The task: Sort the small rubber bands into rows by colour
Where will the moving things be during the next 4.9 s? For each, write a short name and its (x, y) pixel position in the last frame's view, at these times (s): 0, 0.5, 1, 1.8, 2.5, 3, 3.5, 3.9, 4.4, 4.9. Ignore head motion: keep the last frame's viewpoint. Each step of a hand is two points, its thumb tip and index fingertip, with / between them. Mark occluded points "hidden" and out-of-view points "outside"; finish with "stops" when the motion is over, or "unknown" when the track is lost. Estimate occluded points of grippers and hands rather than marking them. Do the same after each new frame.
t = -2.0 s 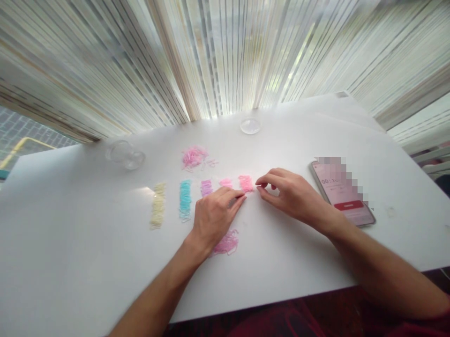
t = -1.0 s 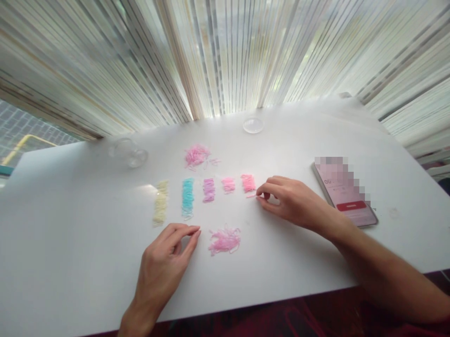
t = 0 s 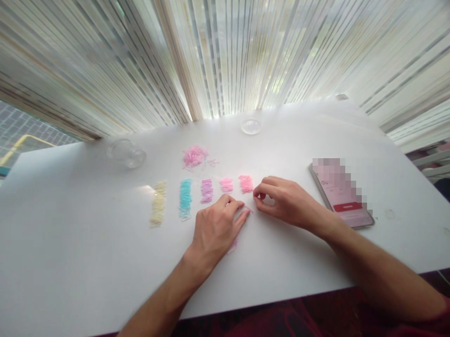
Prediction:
purple rubber band: hidden hidden hidden hidden hidden hidden (223, 229) (225, 229) (213, 232) (210, 231)
left hand: (244, 211)/(242, 206) (242, 205)/(242, 204) (236, 199)/(237, 198) (207, 244)/(211, 231) (219, 233)/(226, 225) (219, 233)/(225, 230) (216, 231)/(220, 232) (217, 231)/(223, 231) (207, 235)/(211, 234) (203, 233)/(207, 231)
right hand: (260, 197)/(257, 201) (256, 205)/(256, 208) (259, 201)/(259, 204) (241, 230)/(235, 229) (241, 227)/(240, 230) (237, 237)/(239, 237) (244, 225)/(244, 228) stops

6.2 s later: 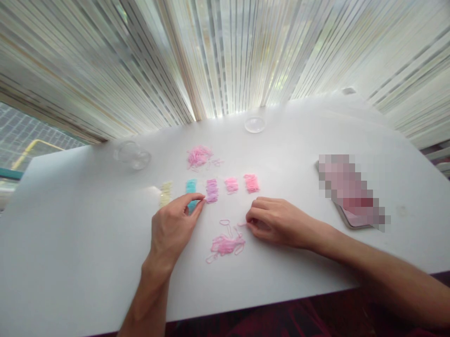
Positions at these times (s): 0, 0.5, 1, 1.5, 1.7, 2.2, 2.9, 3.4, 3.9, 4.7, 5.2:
purple rubber band: (225, 223) (225, 222) (210, 201) (211, 205) stops
pink rubber band: (243, 225) (243, 225) (243, 224) (248, 217) (251, 209) (255, 207) (247, 205) (244, 207) (246, 201) (236, 203) (234, 198)
left hand: (199, 202)/(201, 198) (219, 223)/(224, 220) (202, 204)/(207, 201) (203, 204)/(206, 201) (209, 217)/(212, 214) (208, 245)/(211, 241) (214, 237)/(216, 229) (235, 212)/(237, 205) (226, 195)/(229, 192) (225, 212)/(228, 206) (226, 209)/(229, 200)
right hand: (250, 222)/(251, 226) (251, 221)/(251, 225) (250, 222)/(251, 226) (252, 214)/(251, 217) (256, 207)/(256, 211) (265, 198)/(265, 200) (254, 202)/(250, 208) (252, 204)/(250, 210) (255, 200)/(251, 203) (250, 212)/(243, 209) (247, 211)/(238, 203)

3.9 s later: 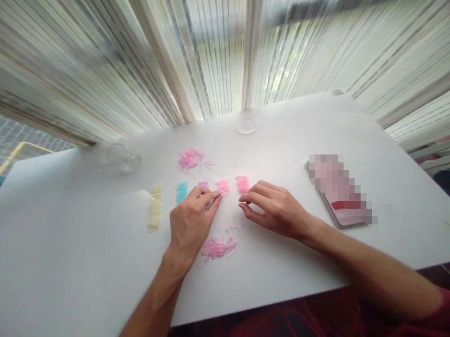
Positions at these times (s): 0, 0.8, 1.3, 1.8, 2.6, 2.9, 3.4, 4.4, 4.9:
pink rubber band: (236, 203) (227, 205) (225, 200) hidden hidden hidden hidden hidden hidden
light pink rubber band: hidden hidden hidden hidden (233, 225) (233, 224) (234, 222) (245, 188) (224, 193)
left hand: (217, 197)/(220, 193) (216, 214)/(219, 209) (217, 211)/(220, 202) (197, 243)/(205, 237) (226, 230)/(232, 229) (225, 229)/(231, 230) (221, 226)/(226, 228) (215, 222)/(220, 221) (217, 226)/(223, 226)
right hand: (245, 202)/(241, 205) (240, 214)/(234, 211) (238, 213)/(230, 205) (240, 229)/(238, 229) (241, 221)/(238, 226) (242, 222)/(239, 227) (239, 221)/(237, 223) (253, 188)/(248, 190) (230, 192)/(228, 194)

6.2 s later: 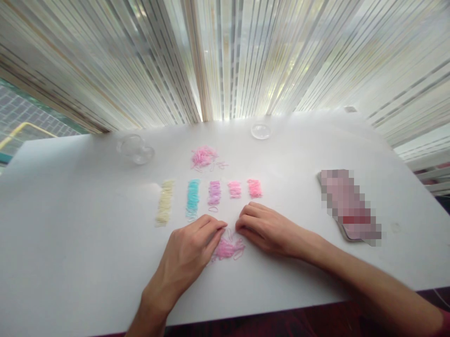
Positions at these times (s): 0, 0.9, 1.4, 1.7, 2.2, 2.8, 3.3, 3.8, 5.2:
purple rubber band: (231, 227) (231, 222) (223, 215) (214, 209) (214, 209) hidden hidden hidden hidden
light pink rubber band: hidden hidden hidden hidden hidden (235, 220) (236, 218) (240, 204) hidden
left hand: (221, 231)/(228, 227) (226, 226)/(229, 225) (215, 216)/(218, 214) (207, 208)/(209, 206) (209, 211)/(208, 208) (230, 227)/(235, 223) (229, 221)/(233, 217) (232, 206)/(235, 204) (221, 204)/(221, 202)
right hand: (239, 230)/(237, 233) (241, 220)/(237, 222) (242, 220)/(237, 221) (238, 236)/(227, 237) (237, 230)/(235, 234) (241, 218)/(240, 223) (245, 218)/(240, 219) (255, 206)/(250, 206) (261, 202)/(254, 201)

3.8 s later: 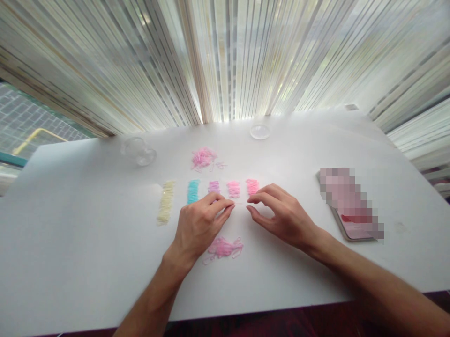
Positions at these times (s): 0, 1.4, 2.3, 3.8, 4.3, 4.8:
left hand: (230, 205)/(233, 204) (219, 203)/(220, 201) (208, 247)/(215, 235) (216, 211)/(219, 209) (205, 208)/(206, 206) (213, 228)/(217, 224)
right hand: (252, 205)/(248, 205) (259, 201)/(252, 201) (244, 227)/(238, 228) (250, 217)/(247, 220) (249, 218)/(247, 221) (246, 232)/(242, 232)

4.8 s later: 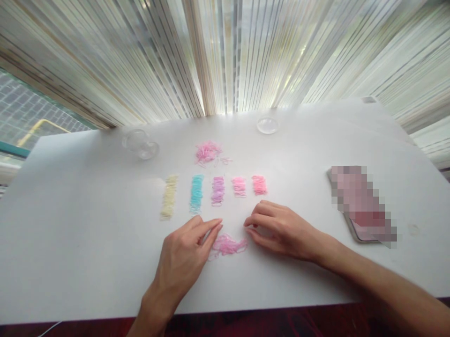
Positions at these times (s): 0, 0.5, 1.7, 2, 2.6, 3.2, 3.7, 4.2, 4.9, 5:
bright pink rubber band: hidden (239, 242) (243, 231) (252, 211) (264, 198) (261, 196) (260, 196) hidden hidden hidden
left hand: (217, 225)/(220, 220) (233, 244)/(238, 243) (234, 235)/(240, 235) (231, 232)/(236, 233) (231, 235)/(235, 232) (229, 234)/(234, 234) (228, 234)/(233, 234) (227, 240)/(232, 235) (230, 236)/(234, 235) (230, 237)/(235, 232)
right hand: (251, 230)/(246, 230) (246, 243)/(245, 246) (249, 232)/(247, 232) (258, 213)/(255, 214) (271, 202)/(271, 203) (271, 196)/(270, 199) (270, 203)/(263, 205) (275, 191)/(262, 183) (252, 227)/(248, 229) (247, 235)/(246, 235)

